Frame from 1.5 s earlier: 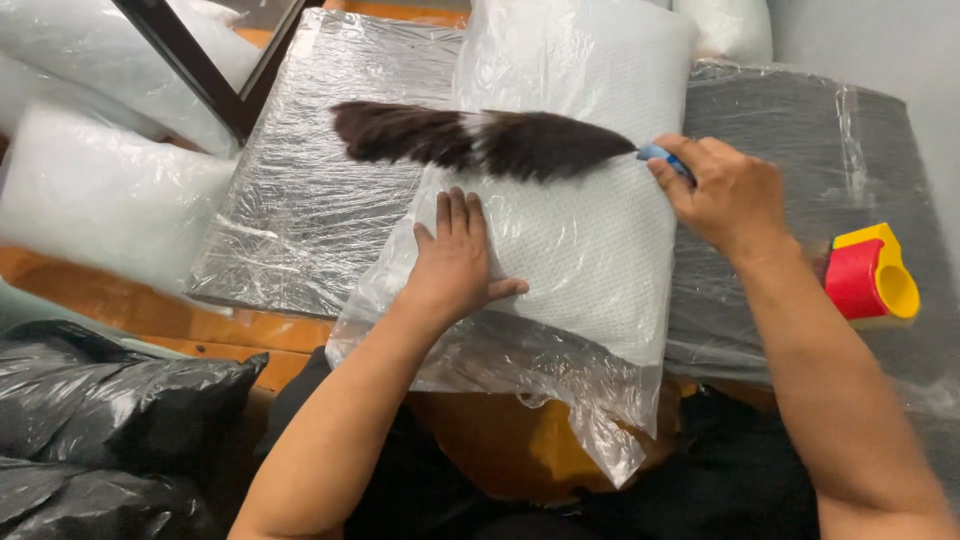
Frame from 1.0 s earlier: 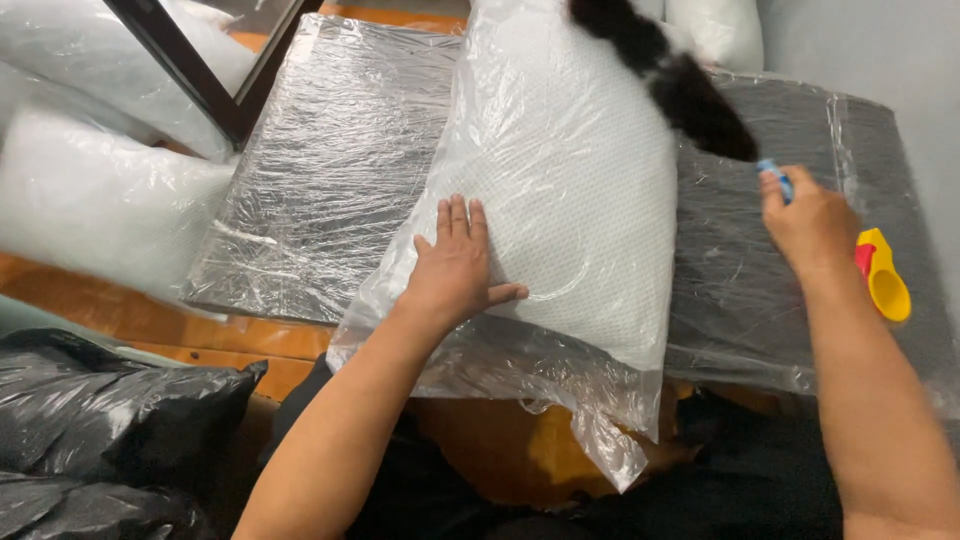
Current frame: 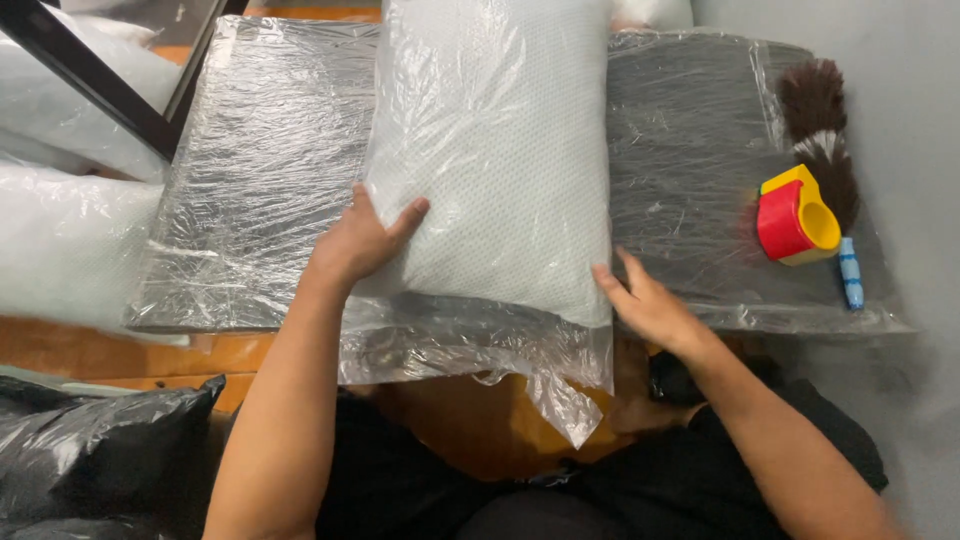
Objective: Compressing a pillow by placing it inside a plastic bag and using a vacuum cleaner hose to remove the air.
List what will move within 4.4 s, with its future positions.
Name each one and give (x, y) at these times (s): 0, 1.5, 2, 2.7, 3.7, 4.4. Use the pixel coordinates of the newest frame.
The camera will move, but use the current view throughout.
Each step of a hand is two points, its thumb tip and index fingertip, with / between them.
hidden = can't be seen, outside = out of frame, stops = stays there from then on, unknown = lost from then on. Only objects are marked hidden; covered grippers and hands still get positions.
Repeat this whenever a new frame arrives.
white pillow in clear plastic bag: (492, 172) (475, 175) (472, 181) (474, 191) (473, 204) (472, 204)
left hand: (431, 202)/(361, 192) (536, 323)/(525, 350) (534, 329)/(528, 344) (515, 327)/(529, 347) (493, 364)/(518, 369) (521, 380)/(530, 409)
right hand: (595, 260)/(615, 251) (593, 285)/(592, 291) (605, 281)/(602, 301) (596, 354)/(599, 360) (628, 341)/(626, 354) (527, 366)/(495, 364)

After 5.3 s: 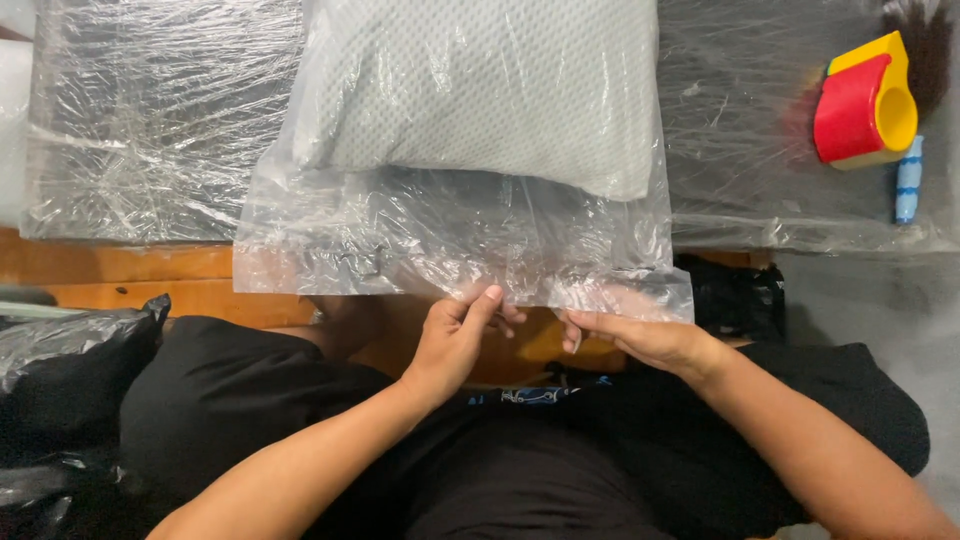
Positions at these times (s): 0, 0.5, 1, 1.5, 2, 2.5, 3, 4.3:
white pillow in clear plastic bag: (480, 105) (473, 104) (475, 103) (470, 105) (472, 101) (497, 95) (502, 94) (469, 100)
small strip of clear tape: hidden hidden hidden (584, 331) (604, 324) (921, 276) (875, 280) hidden
left hand: (502, 282)/(522, 310) (490, 280)/(510, 315) (534, 310)/(533, 316) (570, 323)/(565, 329) (583, 326)/(570, 334) (627, 374)/(631, 356) (622, 377)/(619, 362) (564, 327)/(576, 316)
right hand: (576, 309)/(565, 329) (608, 319)/(621, 341) (643, 327)/(658, 333) (605, 340)/(605, 351) (624, 334)/(627, 339) (935, 281)/(916, 296) (888, 290)/(856, 295) outside/(947, 308)

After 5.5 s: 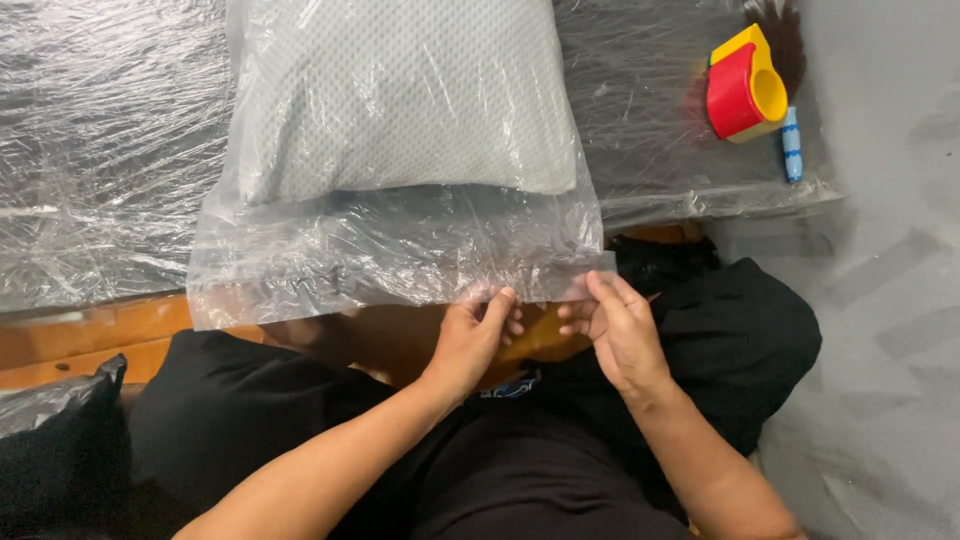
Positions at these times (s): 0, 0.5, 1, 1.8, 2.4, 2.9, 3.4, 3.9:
white pillow in clear plastic bag: (402, 117) (402, 114) (406, 117) (407, 116) (401, 113) (397, 101) (390, 97) (387, 97)
gray vacuum hose with nozzle: hidden hidden hidden (612, 270) (656, 276) (611, 232) stops
left hand: (510, 289)/(520, 305) (569, 291)/(534, 293) (554, 281)/(531, 277) (553, 276)/(537, 270) (547, 266)/(531, 264) (549, 266)/(533, 268) (601, 368)/(545, 369) (555, 247)/(546, 247)
right hand: (600, 277)/(580, 281) (541, 303)/(538, 309) (581, 287)/(579, 278) (618, 294)/(620, 259) (615, 298)/(642, 288) (580, 243)/(612, 248) (584, 239)/(614, 248) (588, 243)/(615, 242)

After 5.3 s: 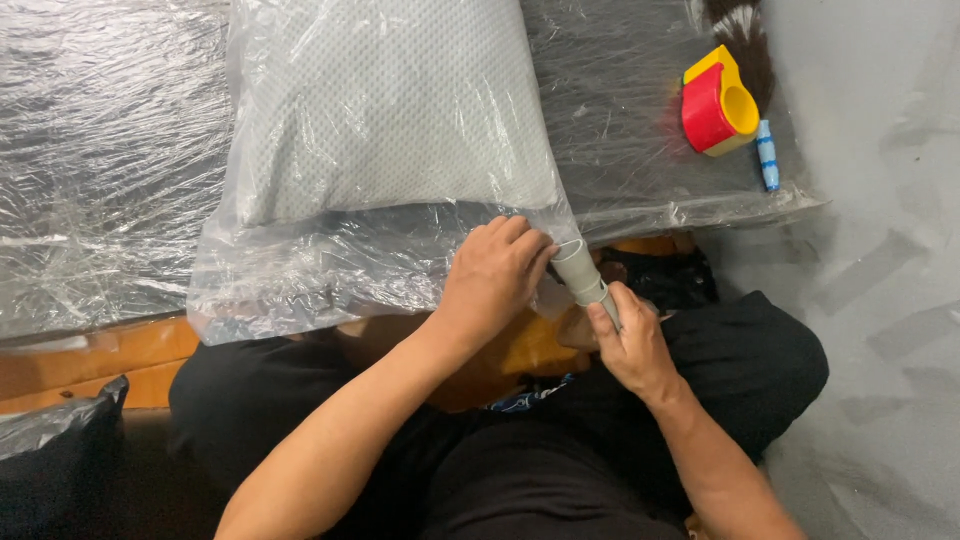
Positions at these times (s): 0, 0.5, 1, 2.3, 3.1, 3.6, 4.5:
gray vacuum hose with nozzle: (594, 297) (585, 296) (580, 293) (582, 276) (581, 273) (579, 287) (577, 281)
left hand: (550, 247)/(542, 248) (553, 248)/(546, 252) (545, 255)/(553, 250) (536, 271)/(531, 257) (552, 251)/(567, 268) (554, 243)/(572, 255) (558, 239)/(580, 249)
right hand: (589, 307)/(598, 316) (576, 302)/(588, 253) (563, 298)/(571, 246) (568, 275)/(587, 254) (561, 260)/(584, 258) (585, 259)/(590, 259) (587, 230)/(580, 228)

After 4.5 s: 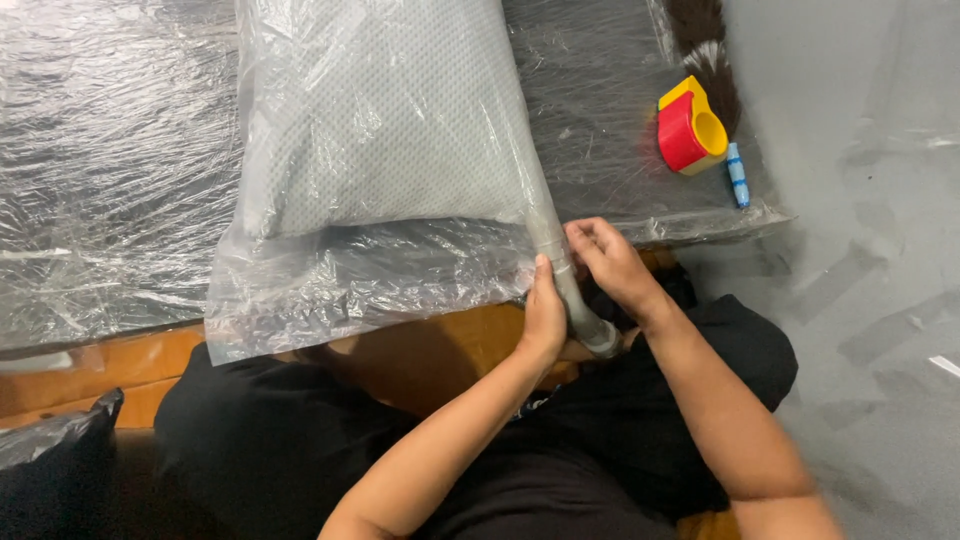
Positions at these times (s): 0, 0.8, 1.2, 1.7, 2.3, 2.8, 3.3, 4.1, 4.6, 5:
white pillow in clear plastic bag: (382, 132) (390, 130) (392, 133) (389, 138) (397, 132) (399, 127) (404, 116) (414, 112) (412, 121) (387, 127)
gray vacuum hose with nozzle: (566, 285) (561, 277) (559, 284) (560, 284) (562, 287) (547, 286) (545, 285) (547, 278) (542, 282) (527, 279)
left hand: (547, 243)/(568, 254) (544, 256)/(537, 248) (539, 250)/(539, 249) (535, 246)/(563, 270) (534, 252)/(559, 281) (530, 257)/(542, 271) (534, 257)/(534, 275) (376, 303)/(378, 281) (254, 509)/(263, 499) outside
right hand: (574, 236)/(568, 235) (547, 234)/(549, 236) (540, 252)/(550, 244) (559, 234)/(549, 246) (542, 246)/(536, 259) (522, 252)/(526, 256) (517, 243)/(519, 248) (514, 236)/(514, 232) (514, 226)/(513, 225) (494, 212)/(499, 216)

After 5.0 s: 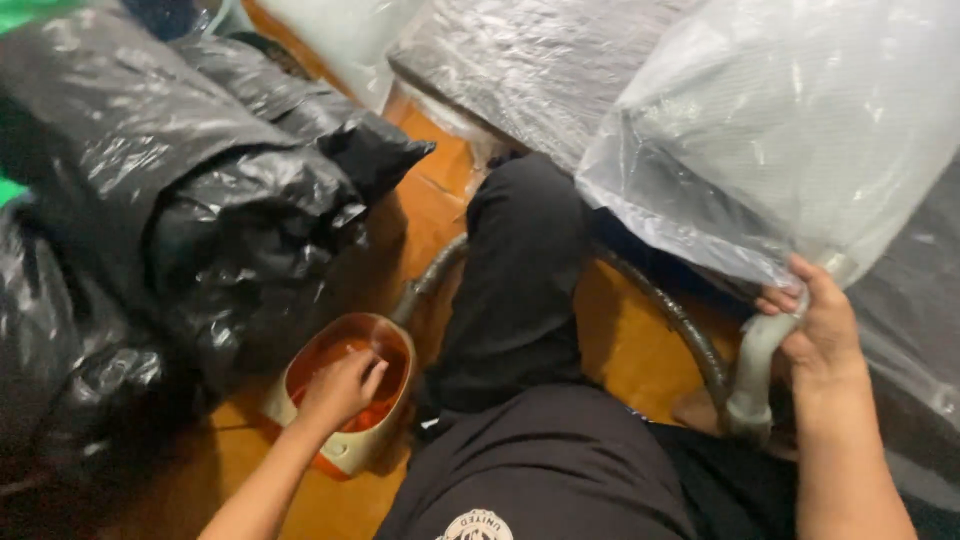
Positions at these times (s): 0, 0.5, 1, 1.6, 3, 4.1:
white pillow in clear plastic bag: (787, 127) (663, 137) (676, 112) (800, 145) (858, 120) (859, 118)
gray vacuum hose with nozzle: (765, 337) (737, 309) (748, 295) (758, 360) (775, 369) (774, 368)
left hand: (378, 369)/(370, 368) (293, 431)/(270, 433) (311, 423)/(280, 396) (432, 296)/(395, 293) (861, 140)/(837, 72) (845, 146)/(823, 84)
right hand: (797, 262)/(799, 269) (781, 245)/(775, 230) (789, 234)/(785, 226) (788, 293)/(789, 293) (776, 306)/(772, 313) (774, 305)/(775, 319)

